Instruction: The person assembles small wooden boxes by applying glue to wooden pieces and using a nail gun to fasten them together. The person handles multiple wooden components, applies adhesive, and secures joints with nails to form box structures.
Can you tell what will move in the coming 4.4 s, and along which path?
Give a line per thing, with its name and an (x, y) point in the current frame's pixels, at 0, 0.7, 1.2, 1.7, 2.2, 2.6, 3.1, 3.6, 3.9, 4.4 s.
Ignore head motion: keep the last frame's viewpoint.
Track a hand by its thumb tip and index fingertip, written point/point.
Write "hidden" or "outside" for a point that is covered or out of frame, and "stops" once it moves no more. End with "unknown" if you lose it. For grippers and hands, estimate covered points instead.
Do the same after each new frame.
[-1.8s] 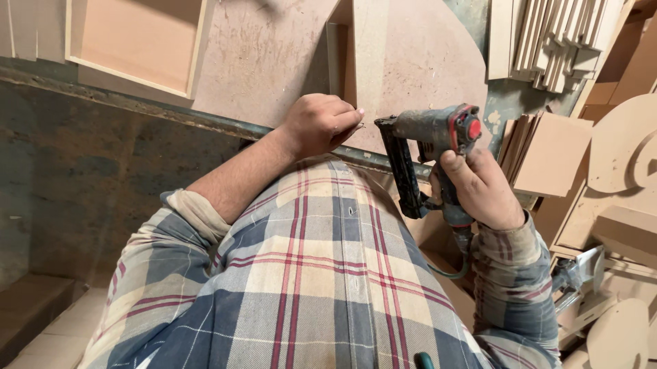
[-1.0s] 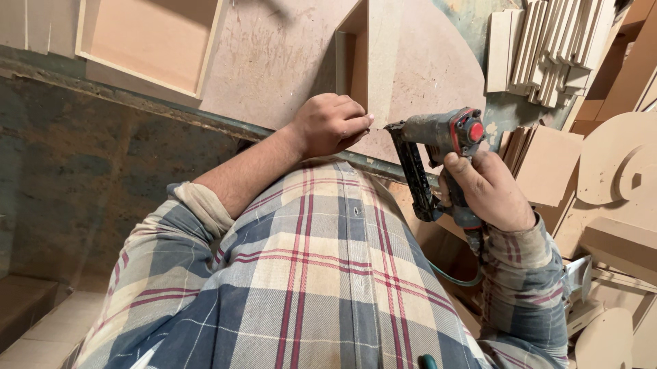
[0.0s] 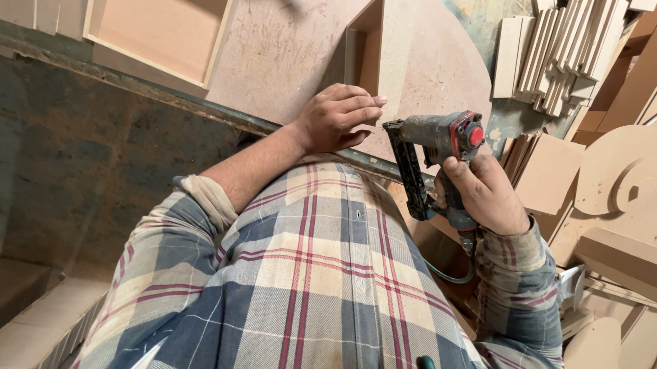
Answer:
grey pneumatic nail gun with red cap: (436, 152) (458, 153) (451, 143) (451, 143) (451, 143) (451, 143) (451, 143) (446, 137) (448, 151) (441, 153)
shallow square wooden box: (382, 62) (376, 54) (363, 73) (364, 54) (359, 53) (359, 50) (361, 58) (366, 55) (365, 54) (365, 59)
left hand: (367, 127)/(379, 114) (367, 137)/(373, 89) (313, 91)/(312, 54) (336, 126)/(339, 81) (338, 128)/(346, 118) (339, 128)/(343, 121) (348, 131)/(343, 127) (351, 126)/(348, 124) (350, 126)/(348, 124) (355, 132)/(352, 130)
right hand: (447, 158)/(440, 172) (465, 154)/(459, 170) (400, 149)/(425, 117) (364, 128)/(371, 112) (352, 124)/(359, 121) (354, 127)/(357, 114) (381, 132)/(395, 111) (419, 145)/(467, 135) (447, 144)/(445, 143) (459, 151)/(439, 160)

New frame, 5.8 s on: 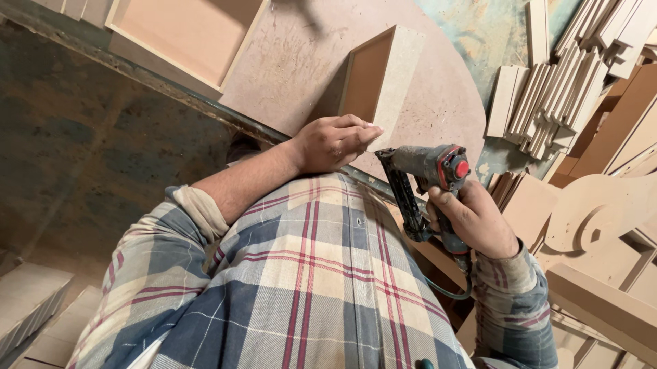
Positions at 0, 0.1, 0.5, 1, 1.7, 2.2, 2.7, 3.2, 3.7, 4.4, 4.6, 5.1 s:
grey pneumatic nail gun with red cap: (426, 184) (426, 183) (422, 181) (426, 181) (443, 159) (462, 191) stops
shallow square wooden box: (382, 84) (380, 84) (378, 83) (378, 81) (361, 79) (327, 84) (319, 107) (234, 55) (262, 76) (262, 65) (261, 64) (242, 14)
left hand: (366, 148)/(379, 131) (365, 148)/(380, 129) (360, 160)/(383, 124) (361, 163)/(381, 124) (311, 142)/(327, 110) (315, 132)/(294, 76) (257, 54)/(279, 17) (225, 106)/(217, 108) (246, 111)/(232, 116) (251, 102)/(236, 109) (251, 100)/(237, 109) (247, 106)/(244, 117)
right hand: (433, 189)/(430, 196) (434, 188)/(431, 194) (432, 187)/(431, 197) (435, 190)/(435, 201) (409, 165)/(435, 152) (352, 120)/(347, 114) (394, 102)/(376, 84) (316, 105)/(329, 73) (328, 83)/(341, 60) (330, 71)/(346, 45) (322, 75)/(337, 43) (318, 92)/(319, 71)

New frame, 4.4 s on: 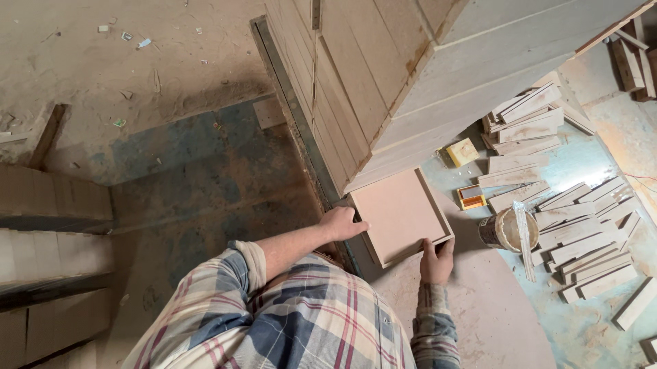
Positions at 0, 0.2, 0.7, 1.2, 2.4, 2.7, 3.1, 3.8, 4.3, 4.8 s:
shallow square wooden box: (400, 215) (400, 214) (388, 155) stops
pair of grooved wooden slats: hidden hidden hidden hidden hidden hidden hidden (521, 276) (470, 303) (466, 311)
left hand: (368, 226)/(350, 222) (369, 225)/(351, 222) (363, 226)/(351, 230) (383, 268)/(384, 263) (416, 318)/(422, 318) (426, 298)/(418, 294) (511, 270)/(520, 255) (502, 283)/(502, 280) (452, 317)/(480, 303) (449, 315)/(470, 304)
right hand: (427, 241)/(447, 232) (421, 240)/(442, 227) (418, 251)/(426, 238) outside outside outside outside outside/(556, 365) (444, 309)/(456, 290) (441, 308)/(476, 293)

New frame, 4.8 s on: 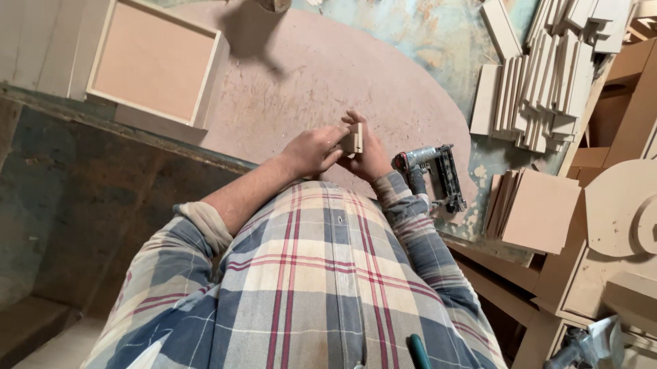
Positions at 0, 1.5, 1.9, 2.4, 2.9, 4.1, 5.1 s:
pair of grooved wooden slats: (354, 139) (350, 136) (345, 137) (344, 131) (318, 107) (357, 125) (350, 122)
left hand: (341, 157)/(348, 132) (334, 151)/(342, 130) (334, 146)/(337, 129) (340, 142)/(325, 148) (295, 92)/(298, 112) (327, 118)/(324, 101) (341, 130)/(339, 135)
right hand: (337, 156)/(352, 116) (336, 152)/(344, 125) (334, 150)/(342, 124) (341, 146)/(346, 114) (348, 151)/(361, 119) (385, 158)/(383, 153) (378, 156)/(378, 148)

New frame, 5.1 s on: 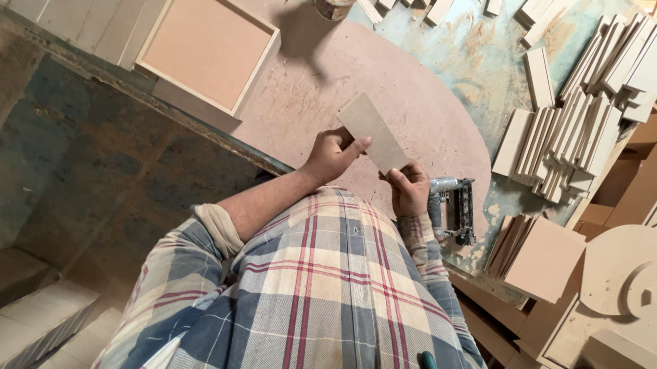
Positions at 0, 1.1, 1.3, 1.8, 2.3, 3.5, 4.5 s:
pair of grooved wooden slats: (374, 133) (263, 118) (278, 119) (293, 124) (356, 129) (362, 141) (364, 142)
flat wooden glue spreader stick: hidden outside outside outside (398, 142) (399, 153) (419, 147)
left hand: (366, 141)/(362, 145) (261, 129)/(257, 114) (273, 128)/(272, 112) (283, 134)/(278, 122) (343, 139)/(327, 141) (344, 146)/(336, 148) (346, 148)/(334, 151)
right hand: (394, 171)/(395, 163) outside outside outside (413, 164)/(408, 149) (402, 182)/(402, 164) (418, 176)/(422, 156)

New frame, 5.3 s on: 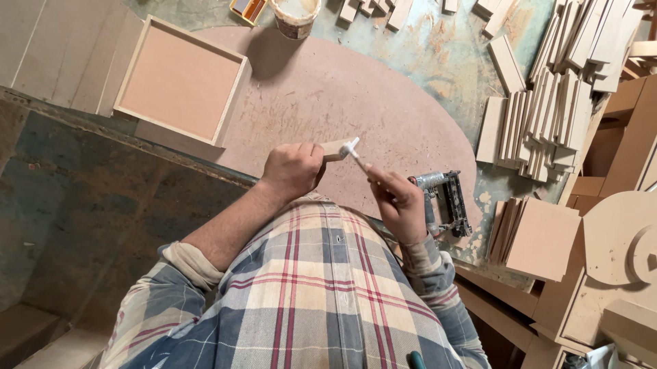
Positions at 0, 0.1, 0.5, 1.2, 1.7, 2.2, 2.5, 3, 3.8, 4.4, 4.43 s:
pair of grooved wooden slats: (335, 150) (333, 149) (345, 140) stops
flat wooden glue spreader stick: (359, 162) (354, 180) (392, 143) (404, 145) (369, 158) (376, 159) (384, 145) (386, 145) (376, 157) (370, 159) (369, 160)
left hand: (315, 156)/(310, 159) (316, 154)/(310, 158) (341, 137)/(343, 139) (340, 147)/(338, 142) (327, 144)/(331, 140) stops
right hand: (379, 188)/(370, 170) (379, 194)/(371, 175) (359, 171)/(372, 127) (411, 151)/(388, 134) (375, 172)/(378, 148) (376, 175)/(378, 152) (383, 163)/(389, 143) (388, 161)/(394, 142) (382, 179)/(377, 163) stops

